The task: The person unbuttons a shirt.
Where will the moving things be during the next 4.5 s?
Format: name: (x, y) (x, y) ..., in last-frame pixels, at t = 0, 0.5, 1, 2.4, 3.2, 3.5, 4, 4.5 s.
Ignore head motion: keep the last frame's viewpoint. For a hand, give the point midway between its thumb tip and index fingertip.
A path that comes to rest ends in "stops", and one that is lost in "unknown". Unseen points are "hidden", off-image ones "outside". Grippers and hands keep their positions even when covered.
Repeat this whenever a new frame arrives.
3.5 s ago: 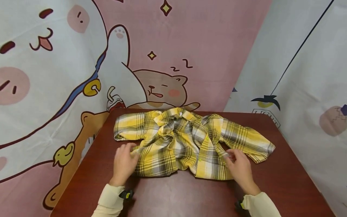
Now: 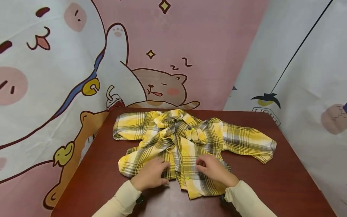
yellow plaid shirt: (182, 149) (180, 153) (180, 153) (179, 156) (179, 158) stops
left hand: (173, 175) (173, 193) unknown
right hand: (199, 167) (199, 168) (175, 176) (187, 178) (185, 191) (189, 169) (208, 146) (216, 113)

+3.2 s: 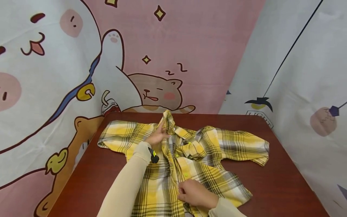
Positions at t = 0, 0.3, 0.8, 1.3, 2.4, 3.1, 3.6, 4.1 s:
yellow plaid shirt: (176, 163) (176, 163) (177, 163) (178, 162) (178, 163) (178, 156) stops
left hand: (169, 125) (164, 136) (159, 149) (158, 150) (179, 152) (164, 151) (153, 150) (154, 152)
right hand: (183, 197) (187, 174) (204, 150) (212, 117) (192, 136) (200, 144) (241, 141) (237, 145)

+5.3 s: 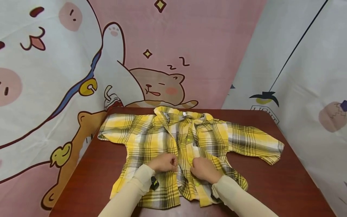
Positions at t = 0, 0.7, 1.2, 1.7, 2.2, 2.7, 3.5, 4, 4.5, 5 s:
left hand: (180, 169) (175, 149) (159, 145) (165, 139) (171, 138) (179, 140) (178, 138) (184, 140) (176, 139) (174, 140)
right hand: (197, 170) (199, 155) (209, 145) (203, 135) (204, 131) (198, 122) (190, 149) (199, 131) (197, 126) (198, 119)

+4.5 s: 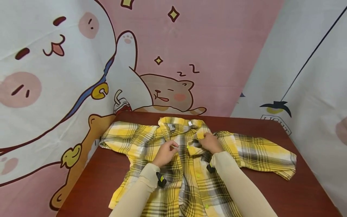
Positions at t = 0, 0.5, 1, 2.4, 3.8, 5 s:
left hand: (182, 148) (180, 149) (180, 149) (206, 165) (189, 169) (191, 154)
right hand: (205, 136) (206, 129) (203, 123) (203, 140) (206, 163) unknown

